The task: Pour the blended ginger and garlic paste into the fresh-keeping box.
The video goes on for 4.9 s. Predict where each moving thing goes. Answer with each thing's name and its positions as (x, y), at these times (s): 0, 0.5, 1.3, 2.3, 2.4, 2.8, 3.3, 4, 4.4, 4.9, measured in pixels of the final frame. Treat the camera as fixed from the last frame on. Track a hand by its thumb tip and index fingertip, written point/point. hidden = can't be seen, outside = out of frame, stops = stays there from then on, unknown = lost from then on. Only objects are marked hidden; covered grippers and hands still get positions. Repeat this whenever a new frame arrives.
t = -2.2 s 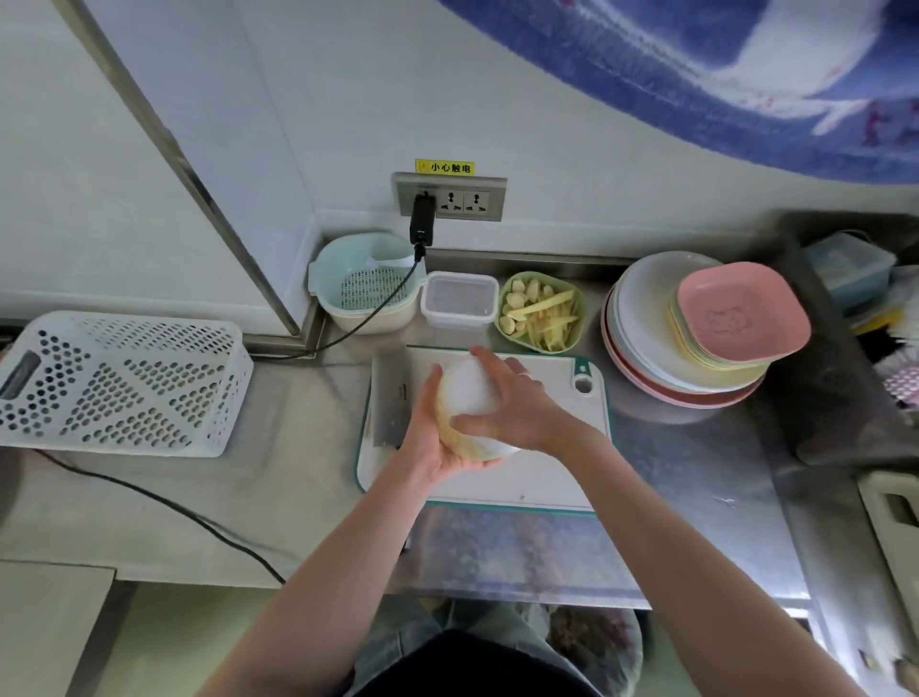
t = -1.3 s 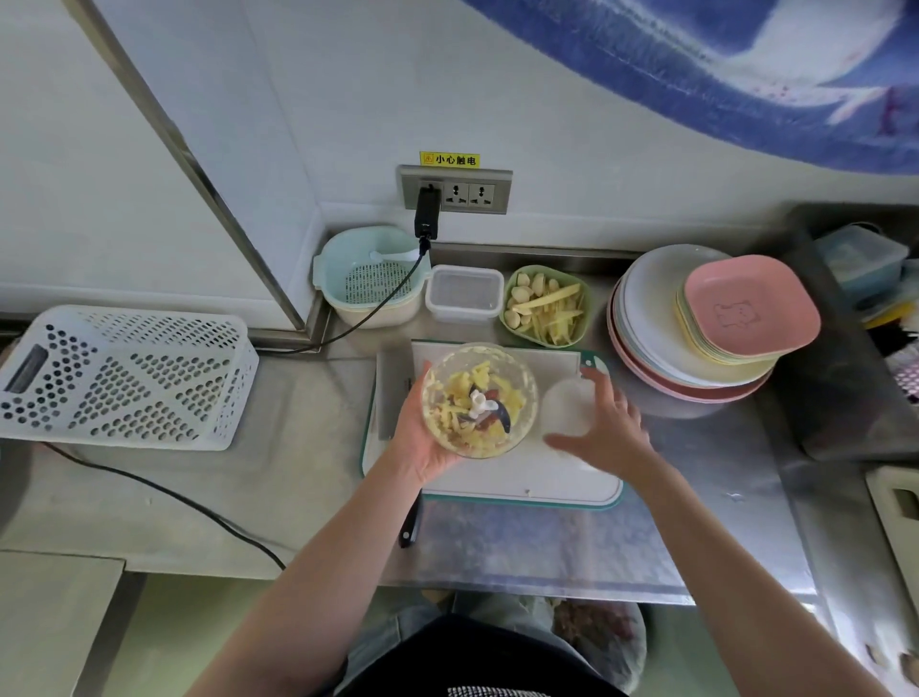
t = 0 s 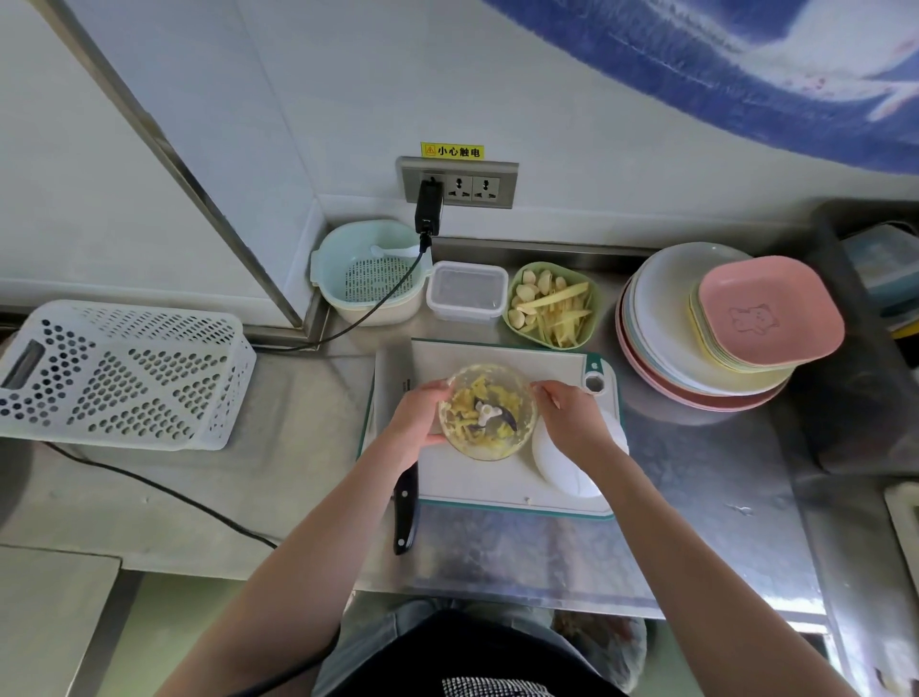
clear round chopper bowl: (488, 411) (473, 401) (471, 392) (427, 443) stops
clear plastic box with hinged lid: (467, 290) (467, 290) (476, 290) (485, 373) (477, 370) (470, 375) (469, 384) (462, 384) (464, 391) (416, 339)
left hand: (447, 391)/(455, 381) (430, 327)/(444, 303) (458, 326)/(481, 251) (469, 329)/(490, 350) (471, 321)/(499, 361) (474, 323)/(492, 362) (461, 325)/(490, 367) (459, 332)/(485, 368) (458, 342)/(487, 380) (408, 303)/(444, 319)
right hand: (542, 385)/(524, 391) (533, 370)/(520, 370) (536, 397)/(525, 382) (518, 346)/(512, 360) (502, 338)/(498, 360) (485, 336)/(467, 358) (479, 345)/(462, 374) (478, 342)/(456, 368) (476, 337)/(482, 368) (491, 298)/(478, 303)

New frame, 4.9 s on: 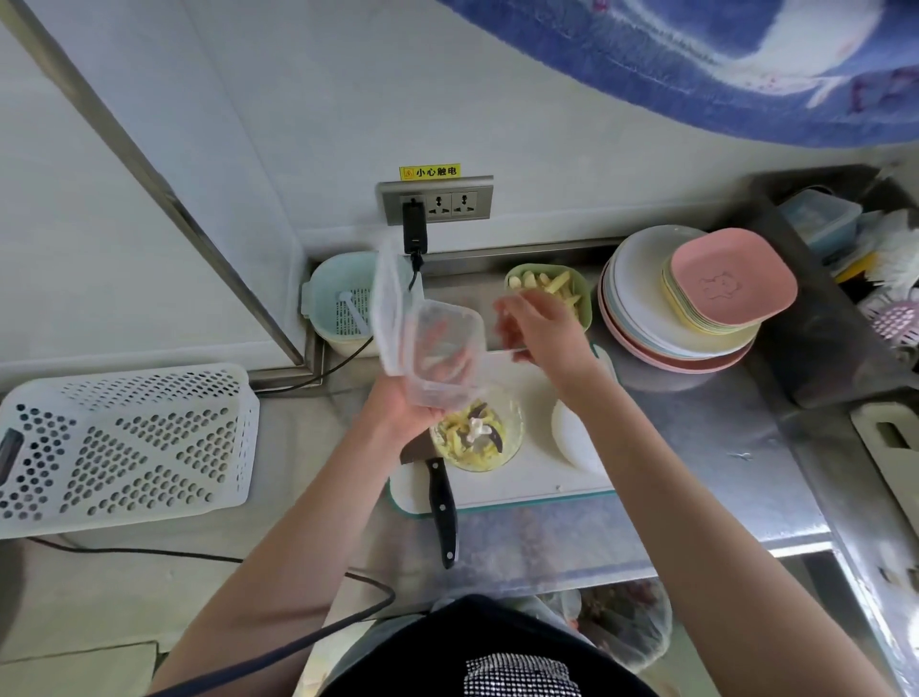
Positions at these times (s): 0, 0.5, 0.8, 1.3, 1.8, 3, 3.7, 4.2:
clear round chopper bowl: (478, 431) (488, 401) (516, 361) (522, 360) (523, 360) (538, 305) (500, 371) (486, 373)
clear plastic box with hinged lid: (441, 354) (382, 373) (431, 384) (498, 438) (501, 434) (496, 409) (496, 423) (496, 423)
chopper blade with white shaft: (480, 430) (495, 406) (519, 370) (523, 369) (523, 367) (535, 308) (504, 372) (490, 371)
left hand: (427, 321)/(458, 331) (365, 356)/(403, 353) (419, 366)/(433, 370) (470, 424)/(452, 405) (475, 432)/(462, 381) (476, 422)/(447, 395) (477, 399)/(456, 317) (470, 408)/(459, 352)
right hand: (505, 303)/(492, 310) (536, 416)/(532, 409) (546, 362)/(552, 368) (547, 421)/(526, 404) (567, 363)/(577, 369) (585, 327)/(583, 308) (548, 385)/(538, 355) (513, 389)/(531, 375)

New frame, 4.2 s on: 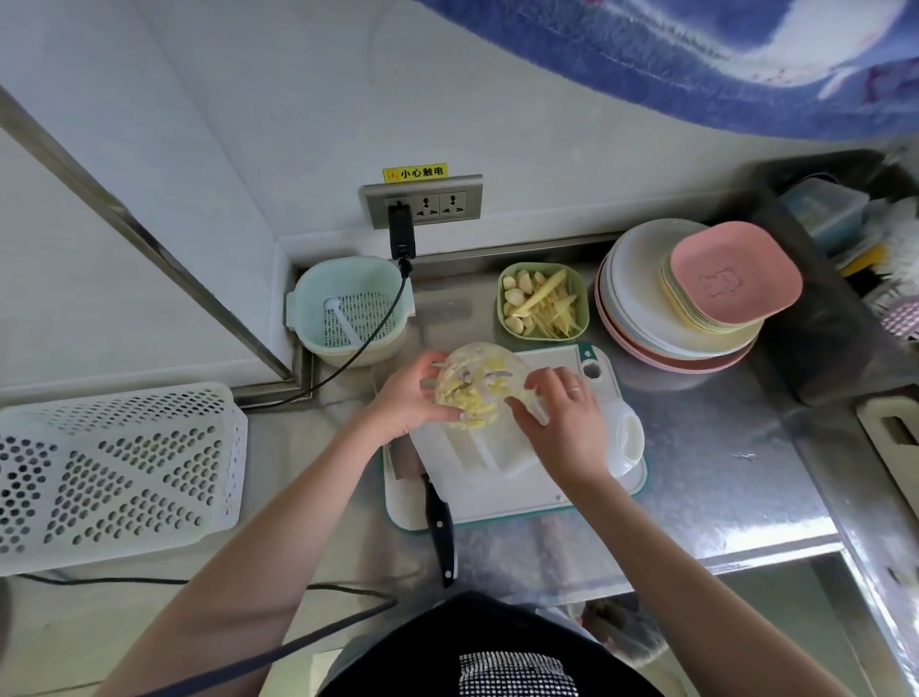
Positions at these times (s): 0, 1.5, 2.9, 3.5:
clear round chopper bowl: (481, 384) (479, 357) stops
clear plastic box with hinged lid: (492, 438) (501, 390) (486, 402) (486, 402)
chopper blade with white shaft: (485, 382) (494, 411) (615, 348) (585, 367)
left hand: (465, 421)/(452, 362) (482, 393)/(451, 345) (491, 379)/(455, 339) (489, 386)/(449, 347)
right hand: (510, 401)/(528, 386) (558, 387)/(557, 380) (631, 342)/(630, 343) (586, 360)/(590, 370)

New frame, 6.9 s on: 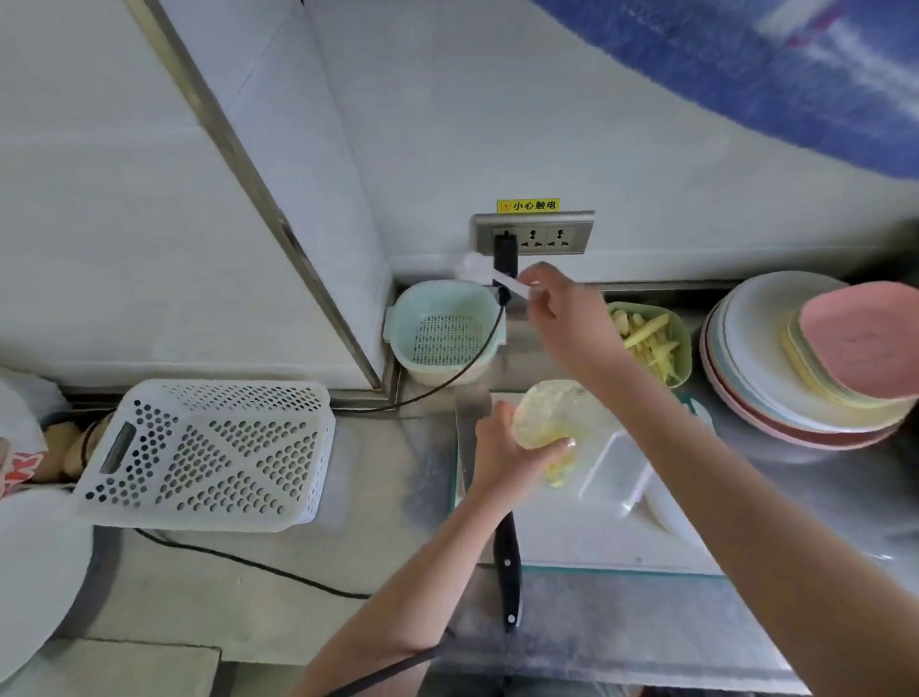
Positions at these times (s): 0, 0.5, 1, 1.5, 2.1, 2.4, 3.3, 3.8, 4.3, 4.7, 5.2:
clear round chopper bowl: (554, 420) (557, 415) (567, 393) (563, 385) (553, 377) (555, 375) (570, 373) (594, 383) (578, 376) (559, 371) (570, 406)
small white plastic spoon: (494, 274) (592, 401) (576, 415) (559, 407) (568, 403) hidden hidden hidden (678, 462) (641, 472) (656, 457)
left hand: (570, 442)/(531, 423) (554, 421)/(526, 406) (564, 417)/(535, 393) (552, 406)/(530, 375) (543, 400)/(527, 382) (549, 391)/(535, 381) (554, 392)/(543, 375) (584, 401)/(558, 379) (573, 389)/(534, 357) (553, 381)/(517, 353) (560, 430)/(534, 399)
right hand: (539, 295)/(523, 284) (641, 418)/(631, 415) (623, 446)/(584, 401) (603, 422)/(572, 408) (618, 420)/(579, 389) (624, 389)/(589, 354) (625, 423)/(598, 410) (659, 421)/(652, 416) (705, 489)/(695, 494) (672, 491)/(662, 491) (684, 468)/(677, 470)

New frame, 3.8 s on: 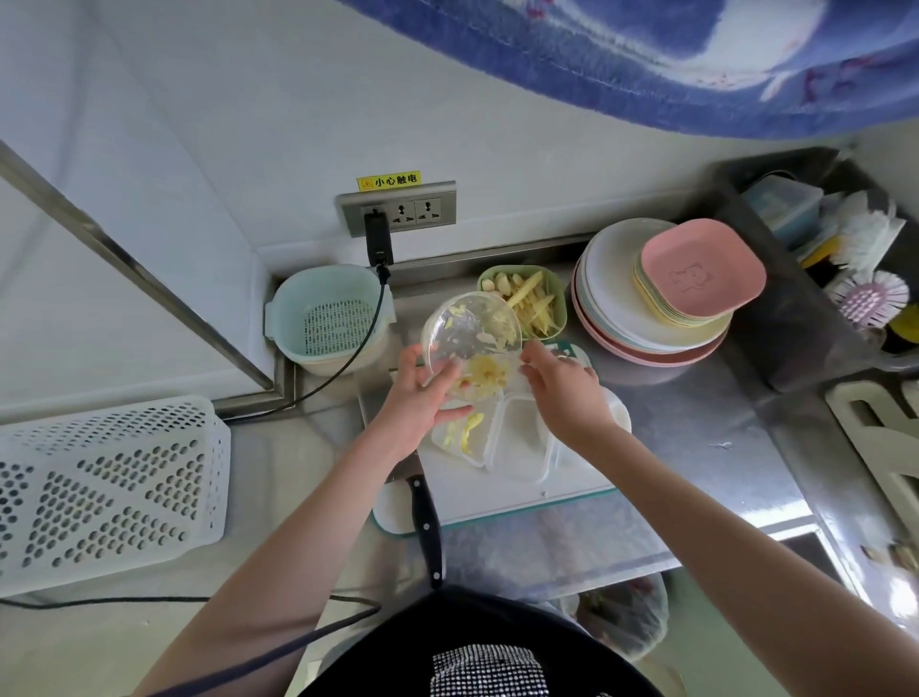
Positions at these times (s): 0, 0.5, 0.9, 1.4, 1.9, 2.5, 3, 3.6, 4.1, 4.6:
clear round chopper bowl: (471, 342) (456, 339) (438, 338) (456, 368) (461, 371) (461, 367) (458, 365) (464, 359) (467, 341) (478, 339)
small white plastic spoon: hidden (553, 397) (526, 414) (534, 397) (482, 378) (486, 399) (494, 392) (487, 348) (509, 322) (501, 333)
left hand: (463, 360)/(440, 345) (450, 351)/(415, 329) (431, 347)/(399, 327) (449, 392)/(422, 368) (449, 392)/(427, 367) (447, 387)/(422, 365) (445, 382)/(419, 358) (450, 371)/(427, 356) (455, 351)/(431, 339) (458, 347)/(447, 345)
right hand: (531, 366)/(526, 362) (577, 416)/(569, 421) (553, 424)/(546, 426) (557, 401)/(553, 405) (528, 397)/(505, 392) (537, 407)/(522, 410) (531, 396)/(518, 400) (530, 360)/(523, 365) (570, 361)/(545, 344) (536, 362)/(528, 361)

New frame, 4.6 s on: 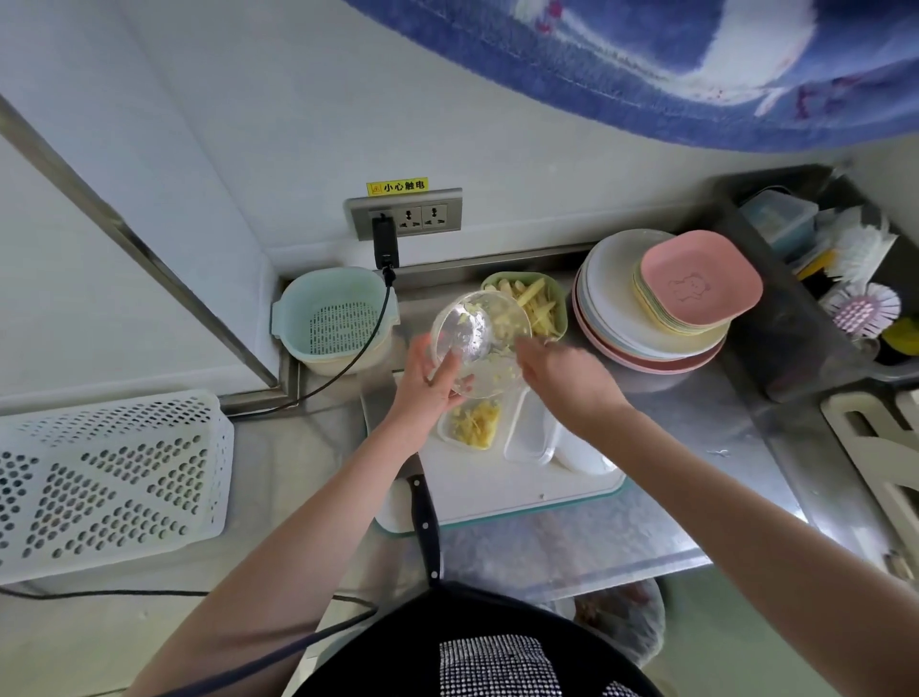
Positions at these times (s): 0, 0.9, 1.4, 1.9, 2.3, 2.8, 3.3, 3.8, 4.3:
clear round chopper bowl: (481, 341) (478, 332) (471, 329) (471, 341) (467, 347) (455, 342) (446, 335) (443, 330) (437, 330)
small white plastic spoon: (504, 335) hidden hidden (501, 334) (494, 323) (486, 309) (454, 310) hidden hidden
left hand: (461, 348)/(451, 346) (458, 339)/(453, 327) (449, 341)/(440, 330) (463, 357)/(439, 334) (462, 363)/(434, 337) (426, 339)/(430, 346) (398, 334)/(438, 347) (398, 326)/(435, 327) (400, 321)/(424, 315)
right hand: (537, 364)/(530, 363) (506, 357)/(500, 357) (534, 381)/(493, 364) (555, 358)/(525, 340) (546, 388)/(526, 387) (524, 332)/(510, 320) (491, 321)/(476, 316) (476, 338)/(466, 324) (469, 341)/(451, 332)

